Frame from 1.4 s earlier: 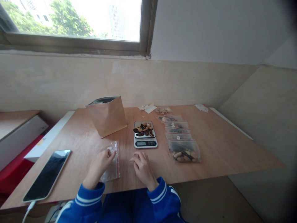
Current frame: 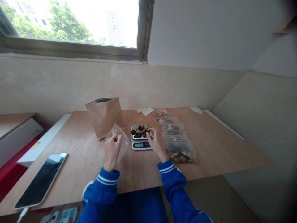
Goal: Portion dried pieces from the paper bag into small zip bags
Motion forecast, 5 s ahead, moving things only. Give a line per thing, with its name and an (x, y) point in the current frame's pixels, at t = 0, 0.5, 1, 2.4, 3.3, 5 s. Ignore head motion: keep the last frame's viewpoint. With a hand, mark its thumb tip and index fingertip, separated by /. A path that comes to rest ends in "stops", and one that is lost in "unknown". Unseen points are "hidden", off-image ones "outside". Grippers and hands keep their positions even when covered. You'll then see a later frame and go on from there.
left hand: (120, 136)/(119, 144) (122, 136)/(123, 142) (123, 136)/(125, 142) (118, 135)/(120, 143) (120, 136)/(122, 144) unknown
right hand: (148, 133)/(149, 130) (147, 131)/(149, 129) (152, 128)/(151, 127) (132, 133)/(132, 134) (137, 127)/(138, 121) (128, 127)/(125, 133)

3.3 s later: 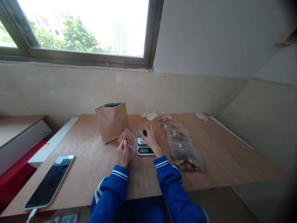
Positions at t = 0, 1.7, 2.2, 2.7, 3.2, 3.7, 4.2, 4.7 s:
clear zip bag with red seal: (128, 141) hidden (133, 147) (142, 150) (142, 152) stops
bunch of dried brown pieces: (145, 133) hidden (133, 149) (142, 153) (142, 157) stops
right hand: (142, 132)/(143, 126) (134, 131)/(131, 137) (142, 142)/(135, 143) (154, 144)/(148, 146) (158, 145)/(153, 146) (158, 145)/(154, 146) (156, 146)/(154, 146) (155, 145)/(153, 145)

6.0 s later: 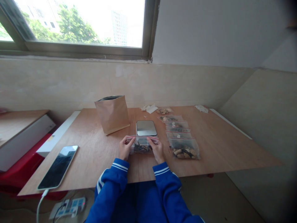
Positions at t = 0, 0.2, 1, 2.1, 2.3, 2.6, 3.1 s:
clear zip bag with red seal: (142, 144) (142, 144) (141, 148) (140, 146) (143, 147) (169, 131) (168, 132)
bunch of dried brown pieces: (142, 147) (142, 147) (141, 150) (139, 149) (143, 152) (167, 136) (166, 135)
left hand: (136, 138)/(135, 138) (136, 139)/(136, 139) (140, 142)/(140, 143) (129, 135)/(136, 144) (124, 135)/(134, 143) (126, 136)/(134, 142) (133, 138)/(139, 146)
right hand: (148, 138)/(148, 138) (147, 138)/(147, 139) (143, 142)/(143, 143) (146, 140)/(143, 142) (155, 139)/(150, 142) (175, 132)/(178, 130) (151, 151)/(146, 153)

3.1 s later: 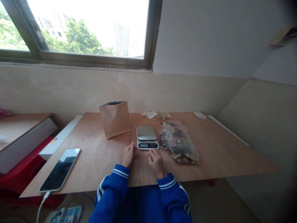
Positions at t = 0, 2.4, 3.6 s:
brown paper bag: (116, 120) (121, 123) (121, 122)
clear zip bag with red seal: (168, 136) (167, 137) (126, 145)
bunch of dried brown pieces: (166, 139) (166, 140) (126, 146)
left hand: (134, 142)/(139, 150) (113, 140)/(108, 134) (133, 145)/(137, 149)
right hand: (151, 155)/(146, 157) (170, 136)/(174, 134) (135, 149)/(132, 143)

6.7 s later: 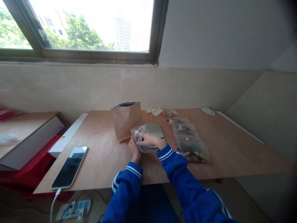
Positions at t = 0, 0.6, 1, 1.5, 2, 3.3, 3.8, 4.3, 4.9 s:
right hand: (138, 144)/(134, 141) (137, 141)/(135, 138) (137, 119)/(135, 120) (124, 101)/(122, 105) (123, 107)/(120, 109) (144, 140)/(142, 144) (142, 151)/(134, 142) (138, 145)/(133, 143) (137, 141)/(134, 134)

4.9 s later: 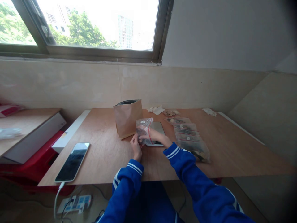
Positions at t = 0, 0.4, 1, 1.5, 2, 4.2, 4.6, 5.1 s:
clear zip bag with red seal: (144, 132) (143, 133) (140, 134) (138, 133) (138, 133) (126, 141) (127, 156) (127, 156)
bunch of dried brown pieces: (142, 134) (141, 136) (142, 132) (147, 129) (134, 95) hidden hidden hidden
left hand: (137, 134)/(140, 137) (134, 134)/(138, 135) (131, 134)/(134, 135) (129, 135)/(132, 136) (129, 135)/(133, 136) (113, 144)/(118, 147) (119, 148)/(119, 150) (106, 148)/(109, 143)
right hand: (139, 139)/(135, 132) (138, 142)/(135, 138) (139, 133)/(138, 131) (144, 129)/(143, 127) (132, 95)/(131, 94) (143, 132)/(140, 132) (141, 133)/(137, 132) (134, 141)/(131, 139)

